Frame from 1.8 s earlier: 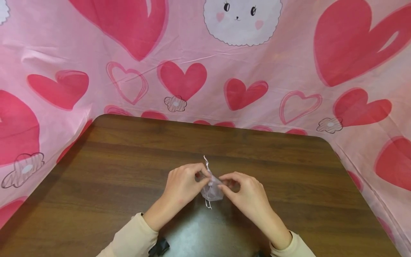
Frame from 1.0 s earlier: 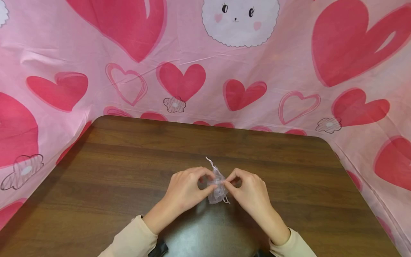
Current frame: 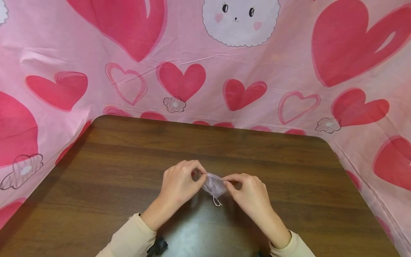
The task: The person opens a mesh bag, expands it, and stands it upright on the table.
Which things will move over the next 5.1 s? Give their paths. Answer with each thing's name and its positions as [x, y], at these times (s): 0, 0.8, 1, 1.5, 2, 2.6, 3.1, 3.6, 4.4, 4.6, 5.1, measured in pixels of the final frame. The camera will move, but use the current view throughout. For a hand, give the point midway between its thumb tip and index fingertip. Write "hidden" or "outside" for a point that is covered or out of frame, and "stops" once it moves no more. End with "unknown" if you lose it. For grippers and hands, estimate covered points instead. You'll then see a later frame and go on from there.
left hand: [205, 177] [217, 186] [213, 181] [208, 179] [216, 185] [208, 180] [208, 180] [214, 185] [212, 183] [215, 182] [210, 180]

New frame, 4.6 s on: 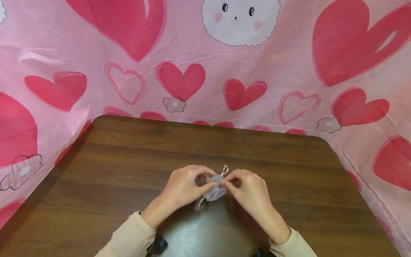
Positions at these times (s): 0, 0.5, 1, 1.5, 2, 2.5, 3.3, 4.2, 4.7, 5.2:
small white mesh drawstring bag: [216, 188] [210, 187] [212, 184] [214, 184] [213, 181] [214, 179] [215, 181] [218, 175] [219, 172] [220, 184]
left hand: [215, 182] [210, 180] [209, 178] [207, 179] [206, 173] [203, 174] [208, 175] [203, 170] [201, 168] [200, 166]
right hand: [224, 184] [218, 184] [222, 181] [223, 180] [219, 181] [224, 180] [225, 185] [233, 179] [235, 177] [231, 181]

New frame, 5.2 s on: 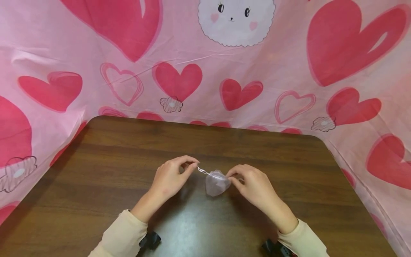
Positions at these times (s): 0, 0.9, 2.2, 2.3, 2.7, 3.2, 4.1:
left hand: [197, 166] [208, 177] [211, 180] [210, 181] [210, 181] [209, 182] [205, 175]
right hand: [228, 181] [220, 183] [219, 179] [220, 181] [226, 181] [226, 180] [221, 182]

